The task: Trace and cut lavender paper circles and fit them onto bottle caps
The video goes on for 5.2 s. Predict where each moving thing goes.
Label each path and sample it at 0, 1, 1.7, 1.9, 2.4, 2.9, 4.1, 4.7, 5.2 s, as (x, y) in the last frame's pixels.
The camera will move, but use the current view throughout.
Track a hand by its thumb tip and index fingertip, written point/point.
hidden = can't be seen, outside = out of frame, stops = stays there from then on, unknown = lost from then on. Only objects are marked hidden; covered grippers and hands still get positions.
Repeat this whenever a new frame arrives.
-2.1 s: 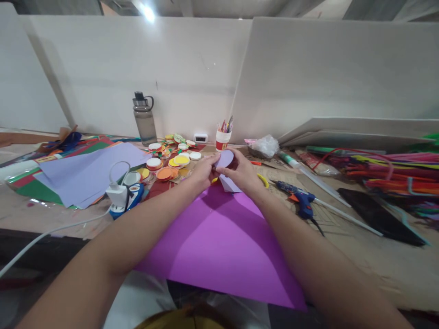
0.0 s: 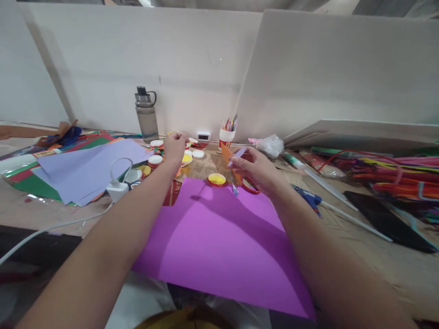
lavender paper circle: (238, 155) hidden hidden hidden hidden (235, 151) (204, 142) (238, 164) (232, 157)
orange paper circle: (228, 155) (216, 186) (215, 193) (217, 191) (234, 156) hidden (231, 160) hidden hidden
left hand: (186, 136)/(188, 139) (210, 162)/(212, 166) (215, 166)/(218, 168) (217, 164)/(219, 166) (226, 141)/(233, 155) (235, 155)/(235, 154) (203, 146)/(198, 145) (232, 165)/(234, 163) (226, 154)/(225, 157)
right hand: (229, 157)/(234, 155) (213, 201)/(210, 184) (214, 207)/(213, 192) (213, 204)/(217, 190) (226, 165)/(232, 147) (227, 162)/(229, 146) (239, 167)/(236, 173) (232, 178)/(231, 178) (230, 169)/(229, 159)

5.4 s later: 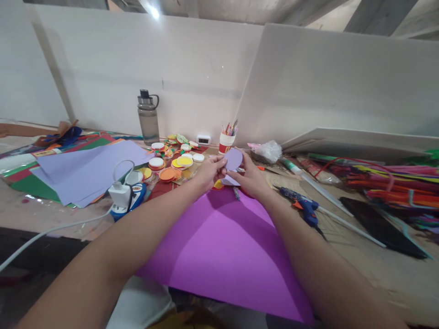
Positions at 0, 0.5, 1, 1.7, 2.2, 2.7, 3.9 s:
orange paper circle: hidden hidden hidden (235, 161) (237, 159) (244, 154) (237, 155)
yellow circle: (185, 162) (185, 162) (193, 157) (206, 149) (227, 159) (233, 159) hidden
left hand: (230, 158)/(228, 161) (222, 153)/(223, 162) (197, 161)/(187, 154) (212, 157)/(209, 139) (237, 172)/(238, 144) (231, 153)/(236, 155) (237, 156)/(237, 151)
right hand: (227, 171)/(230, 147) (231, 165)/(237, 147) (227, 167)/(231, 150) (224, 169)/(234, 151) (229, 164)/(238, 150) (234, 161)/(245, 142) (241, 156)/(239, 153)

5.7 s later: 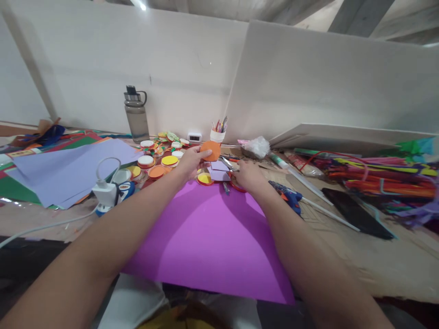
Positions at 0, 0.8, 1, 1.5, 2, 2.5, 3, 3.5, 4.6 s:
lavender paper circle: hidden (215, 150) (218, 152) (212, 145) (222, 123) (221, 126) stops
left hand: (215, 151)/(212, 149) (210, 154)/(214, 154) (213, 159)/(218, 155) (222, 144)/(216, 141) (230, 118)/(223, 117) (228, 121)/(222, 119) stops

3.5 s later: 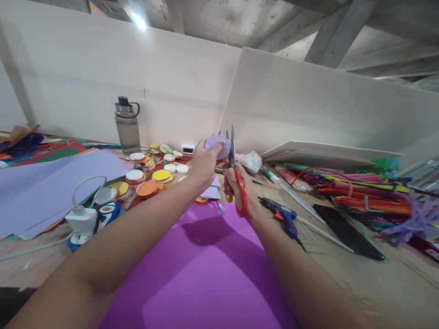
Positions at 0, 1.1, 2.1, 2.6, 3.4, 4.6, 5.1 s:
left hand: (225, 141)/(219, 140) (229, 143)/(222, 139) (233, 144)/(225, 141) (230, 144)/(224, 141) (229, 145)/(223, 140) (234, 146)/(227, 143) (228, 145)/(225, 141)

